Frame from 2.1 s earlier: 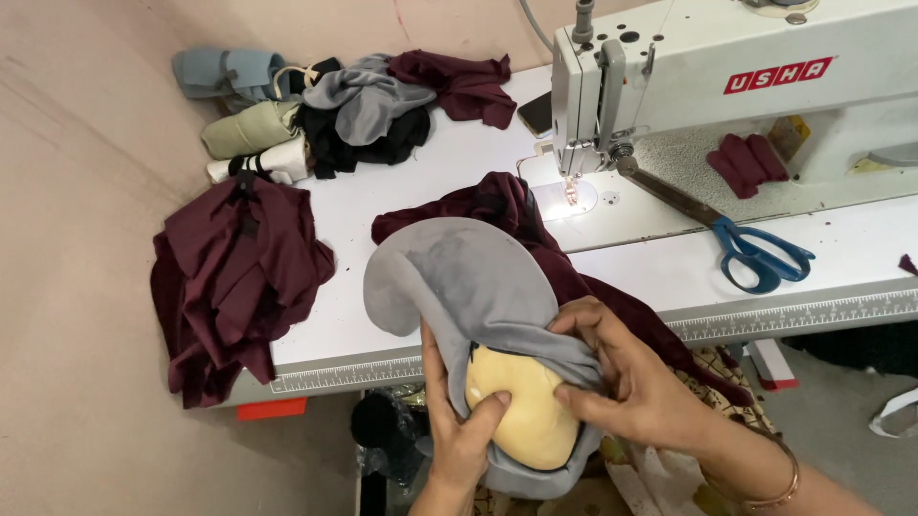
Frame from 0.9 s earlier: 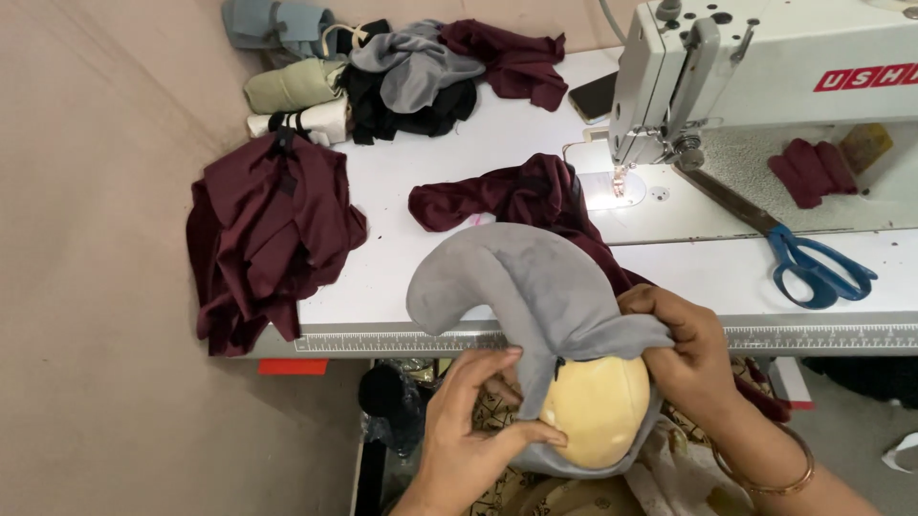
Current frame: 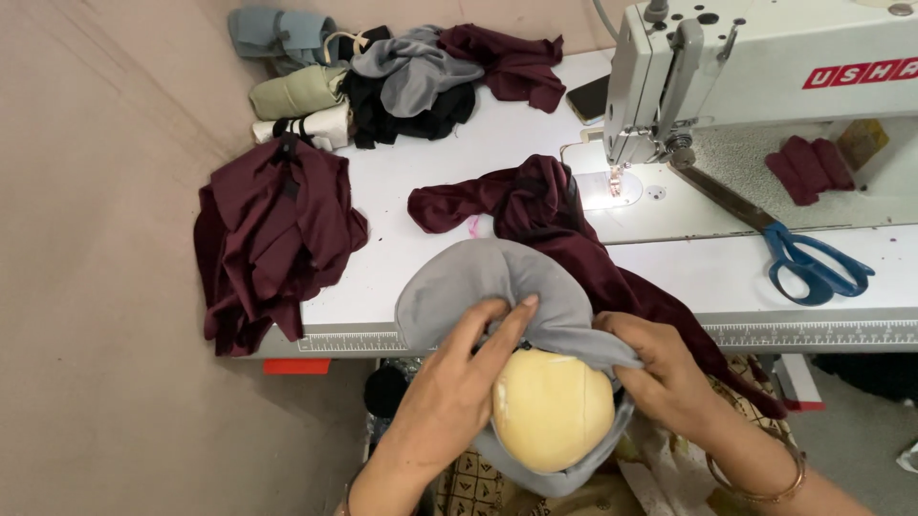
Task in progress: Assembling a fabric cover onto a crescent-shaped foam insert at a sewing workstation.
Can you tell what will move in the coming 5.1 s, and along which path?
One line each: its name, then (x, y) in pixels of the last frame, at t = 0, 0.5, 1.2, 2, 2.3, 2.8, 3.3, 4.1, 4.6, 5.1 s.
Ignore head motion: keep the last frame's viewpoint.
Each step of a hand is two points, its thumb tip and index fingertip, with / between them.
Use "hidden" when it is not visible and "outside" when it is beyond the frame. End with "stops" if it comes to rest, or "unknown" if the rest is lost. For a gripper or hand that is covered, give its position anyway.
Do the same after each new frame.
gray zippered fabric cover: (516, 294) (498, 303) (490, 327) (483, 338) (516, 376) (529, 400) (531, 401) (551, 406) (583, 428) (587, 425)
yellow crescent foam insert: (552, 409) (525, 427) (527, 437) (551, 427) (557, 454) (570, 484) (561, 490) (586, 495) outside outside
left hand: (503, 365)/(530, 303) (467, 366)/(510, 324) (468, 386)/(503, 322) (483, 392)/(498, 340) (474, 404)/(494, 371) (502, 427)/(521, 408) (509, 413)/(527, 397) (499, 453)/(526, 397) (533, 512)/(535, 399) (531, 454)/(542, 415)
right hand: (615, 364)/(605, 349) (588, 405)/(564, 354) (579, 411)/(559, 363) (583, 373)/(563, 339) (576, 394)/(555, 376) (597, 429)/(567, 422) (600, 468)/(575, 421) (618, 435)/(597, 413) (664, 512)/(646, 468) (630, 488)/(626, 477)

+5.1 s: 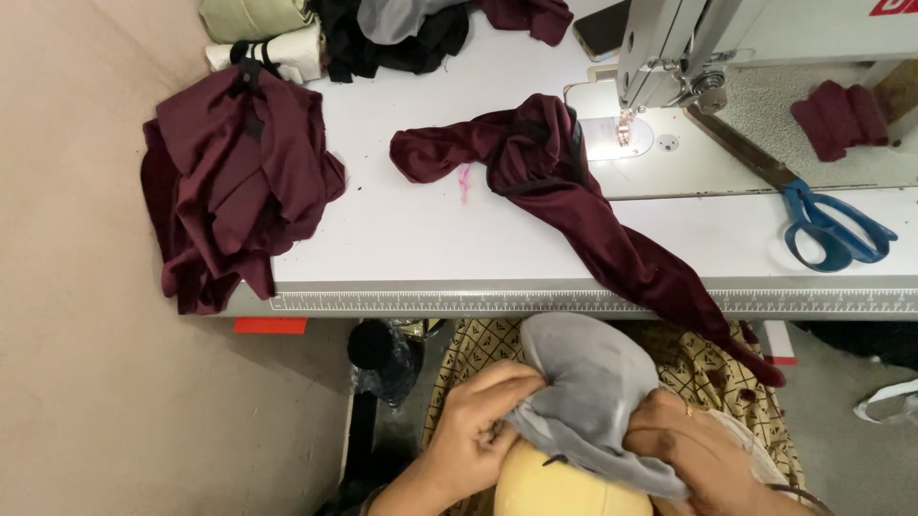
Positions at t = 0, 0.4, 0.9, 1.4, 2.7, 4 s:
gray zippered fabric cover: (591, 394) (585, 389) (573, 367) (564, 398) (524, 312) (582, 297)
yellow crescent foam insert: (567, 487) (616, 476) (583, 457) (548, 480) hidden (579, 442)
left hand: (529, 422)/(543, 384) (533, 420)/(549, 416) (531, 405)/(545, 337) (510, 414)/(522, 406) (419, 479)/(440, 477) (520, 379)/(535, 259)
right hand: (635, 460)/(631, 448) (644, 419)/(620, 367) (621, 397)/(609, 394) (623, 431)/(598, 398) (662, 484)/(662, 470) (649, 344)/(631, 336)

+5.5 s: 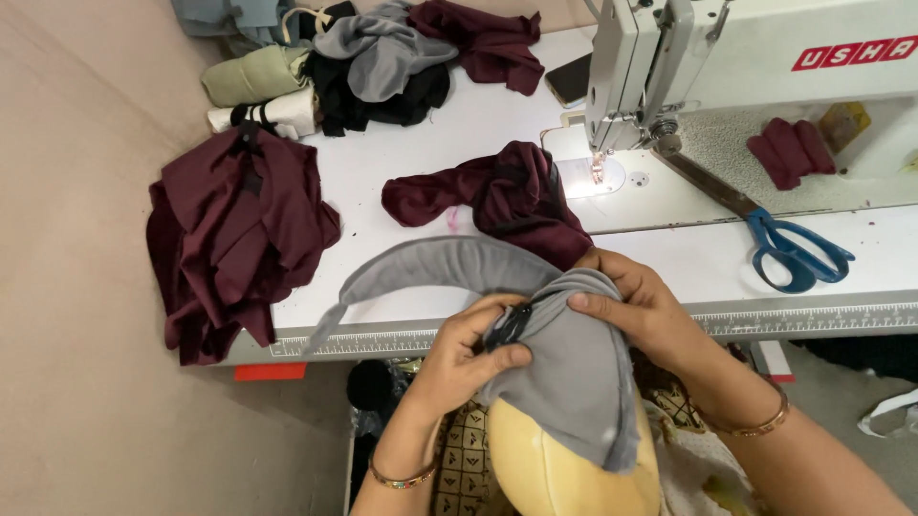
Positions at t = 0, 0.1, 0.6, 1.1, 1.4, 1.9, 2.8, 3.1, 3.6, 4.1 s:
gray zippered fabric cover: (552, 337) (541, 338) (494, 313) (448, 276) (496, 280) (520, 237) (561, 362) (535, 368) (588, 353) (571, 374)
yellow crescent foam insert: (559, 470) (545, 467) (536, 450) (599, 425) (625, 414) (621, 419) (485, 449) (488, 442) (508, 408) (502, 431)
left hand: (530, 356)/(527, 322) (517, 333)/(527, 318) (439, 273)/(463, 290) (414, 204)/(422, 226) (474, 235)/(447, 257) (466, 333)/(440, 293) (483, 463)/(433, 374) (534, 472)/(506, 423) (507, 467)/(476, 432) (544, 472)/(521, 379)
right hand: (577, 301)/(570, 294) (563, 293)/(561, 276) (595, 452)/(574, 390) unknown

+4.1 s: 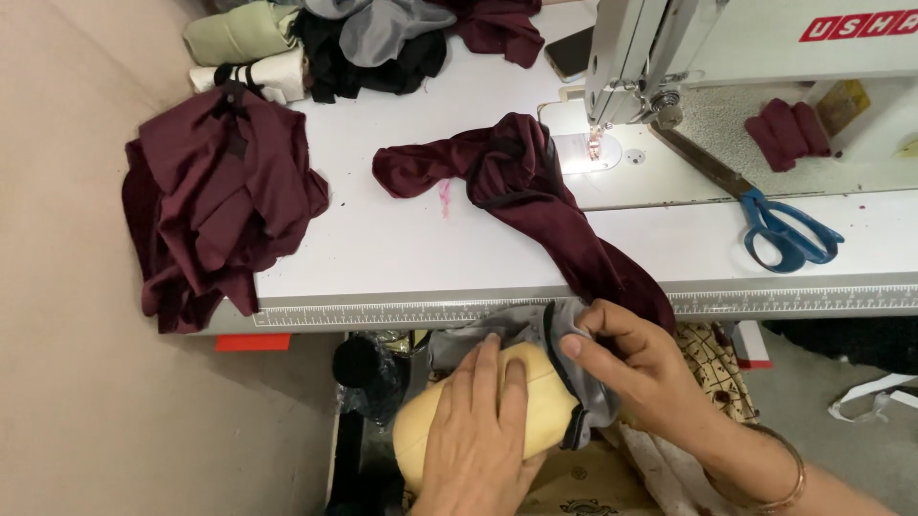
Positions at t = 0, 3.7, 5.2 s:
gray zippered fabric cover: (567, 351) (793, 382) (600, 330)
yellow crescent foam insert: (495, 409) (351, 303) (358, 290)
left hand: (536, 449)/(515, 356) (283, 159)/(304, 173) (535, 337)/(513, 342)
right hand: (572, 345)/(581, 356) outside/(887, 302) (650, 328)/(641, 275)

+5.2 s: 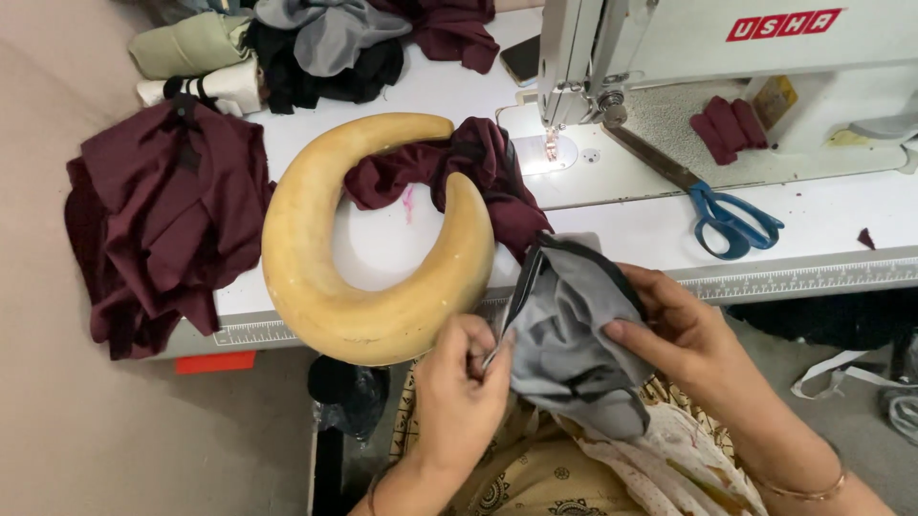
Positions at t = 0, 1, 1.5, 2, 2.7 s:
gray zippered fabric cover: (571, 330) (606, 291) (657, 340) (660, 366) (635, 369)
left hand: (509, 340)/(487, 345) (593, 377)/(551, 352) (561, 396)/(547, 378) (575, 401)/(577, 367) (598, 410)/(609, 383)
right hand: (618, 326)/(609, 275) (676, 300)/(665, 265) (747, 348)/(720, 320) (725, 376)/(718, 345) (641, 429)/(639, 405)

